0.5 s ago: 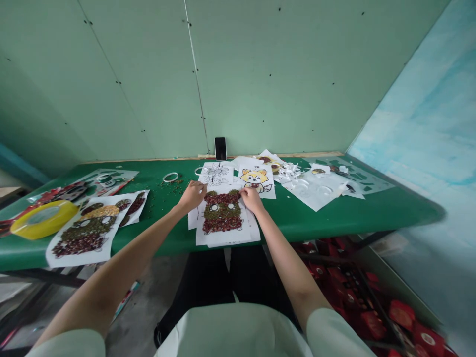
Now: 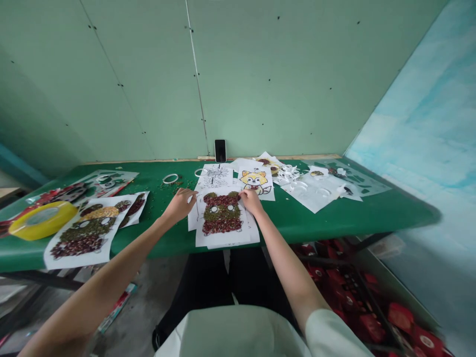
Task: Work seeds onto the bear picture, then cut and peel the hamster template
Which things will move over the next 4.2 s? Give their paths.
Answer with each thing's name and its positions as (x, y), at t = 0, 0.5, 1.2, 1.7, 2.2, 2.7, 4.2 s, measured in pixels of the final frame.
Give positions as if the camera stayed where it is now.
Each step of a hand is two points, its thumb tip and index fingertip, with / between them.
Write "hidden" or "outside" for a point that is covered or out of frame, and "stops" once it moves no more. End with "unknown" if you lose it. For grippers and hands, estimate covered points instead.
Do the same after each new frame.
seed-covered bear picture: (222, 214) (223, 214) (223, 214) (223, 214) (223, 213) (223, 213) (250, 205)
left hand: (195, 196)/(199, 194) (184, 196)/(186, 193) (185, 198)/(187, 197) stops
right hand: (242, 193)/(238, 197) (244, 191)/(240, 193) (252, 180)/(253, 188) (247, 195)/(246, 196) (241, 201)/(244, 199) (242, 200)/(242, 202) (265, 192)/(263, 195)

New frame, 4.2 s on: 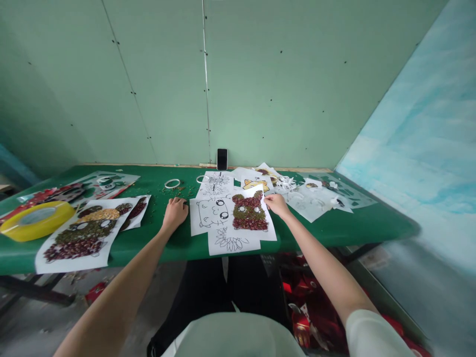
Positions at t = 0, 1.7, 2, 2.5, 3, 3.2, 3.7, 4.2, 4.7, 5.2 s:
seed-covered bear picture: (250, 212) (275, 203) (279, 202) stops
hamster outline template sheet: (213, 213) (213, 213) (213, 213) (213, 213) (218, 203) (220, 199) (226, 187) (216, 176) (217, 171) (219, 174)
left hand: (184, 205)/(188, 202) (184, 205)/(187, 202) (184, 205)/(187, 203) (184, 206)/(187, 202) (204, 209)/(211, 199) (207, 209)/(215, 203) (210, 209)/(214, 201) (207, 180)/(207, 187) (201, 183)/(200, 181) (202, 179)/(203, 181)
right hand: (265, 200)/(263, 203) (286, 192)/(283, 194) (287, 190)/(286, 191) (264, 179)/(264, 179) (227, 197)/(227, 190) (228, 195)/(228, 190) (224, 189)/(222, 186) (209, 178)/(206, 177) (232, 181)/(230, 190) (231, 181)/(230, 190)

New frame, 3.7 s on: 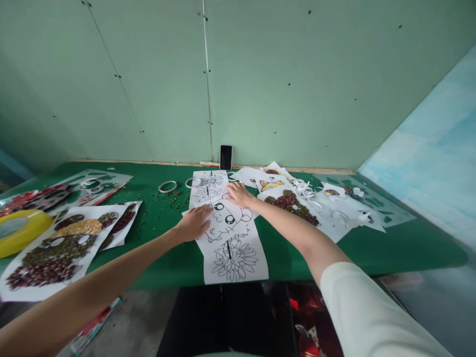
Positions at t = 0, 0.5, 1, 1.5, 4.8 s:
hamster outline template sheet: (225, 220) (215, 205) (215, 197) (217, 194) (215, 200)
thin white tape roll: (190, 183) (190, 183) (193, 179) (197, 176) (231, 187)
left hand: (209, 220)/(214, 210) (206, 185)/(206, 192) (200, 186)/(199, 184) (201, 182)/(203, 184) unknown
right hand: (226, 195)/(224, 190) (209, 182)/(206, 180) (236, 188)/(233, 197) (235, 188)/(233, 198) (230, 190)/(233, 191)

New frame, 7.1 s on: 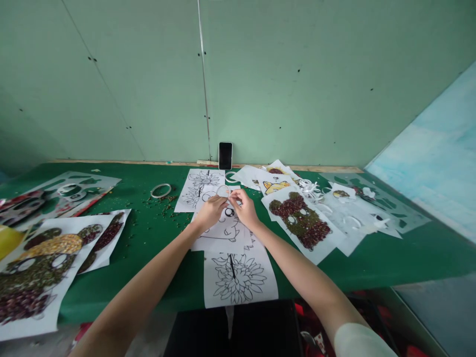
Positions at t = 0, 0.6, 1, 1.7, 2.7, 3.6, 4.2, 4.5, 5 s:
thin white tape roll: (224, 193) (223, 194) (218, 197) (199, 195) (198, 198) (199, 198) (201, 193) (211, 195) (216, 200)
left hand: (225, 202)/(224, 209) (226, 202)/(226, 207) (224, 199)/(225, 200) (204, 194)/(198, 200) (206, 202)/(202, 203) (207, 197)/(193, 205) (209, 193)/(202, 203) (220, 201)/(215, 211) (222, 204)/(217, 212)
right hand: (229, 198)/(232, 197) (231, 197)/(230, 197) (232, 195)/(233, 199) (233, 195)/(235, 200) (230, 203)/(234, 206) (233, 205)/(237, 207) (238, 194)/(241, 197) (240, 196)/(249, 183) (227, 201)/(228, 203)

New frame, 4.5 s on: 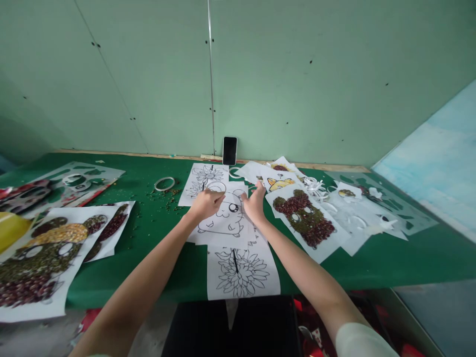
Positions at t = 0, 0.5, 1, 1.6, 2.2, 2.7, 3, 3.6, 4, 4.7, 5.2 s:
left hand: (223, 196)/(219, 205) (225, 199)/(221, 207) (224, 194)/(217, 204) (223, 193)/(219, 204) (224, 194)/(219, 205) (224, 194)/(220, 203) (224, 194)/(219, 204) (223, 194)/(219, 203) (218, 189)/(218, 196) (217, 197)/(228, 195) (220, 195)/(225, 196)
right hand: (243, 191)/(253, 179) (231, 196)/(231, 198) (234, 180)/(233, 174) (225, 160)/(231, 155) (228, 161)/(232, 157) (225, 159)/(235, 154) (224, 160)/(236, 153) (223, 159)/(235, 151) (222, 162)/(228, 155) (229, 192)/(228, 190) (228, 194)/(227, 195)

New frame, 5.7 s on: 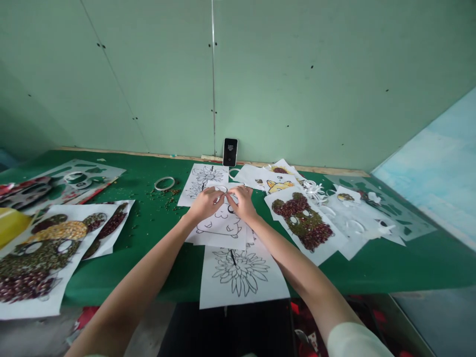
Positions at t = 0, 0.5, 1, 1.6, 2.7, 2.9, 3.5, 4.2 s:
left hand: (222, 196)/(222, 200) (222, 195)/(221, 200) (222, 196)/(221, 201) (221, 196)/(217, 204) (223, 195)/(221, 203) (222, 194)/(223, 200) (224, 195)/(228, 190) (224, 195)/(227, 190)

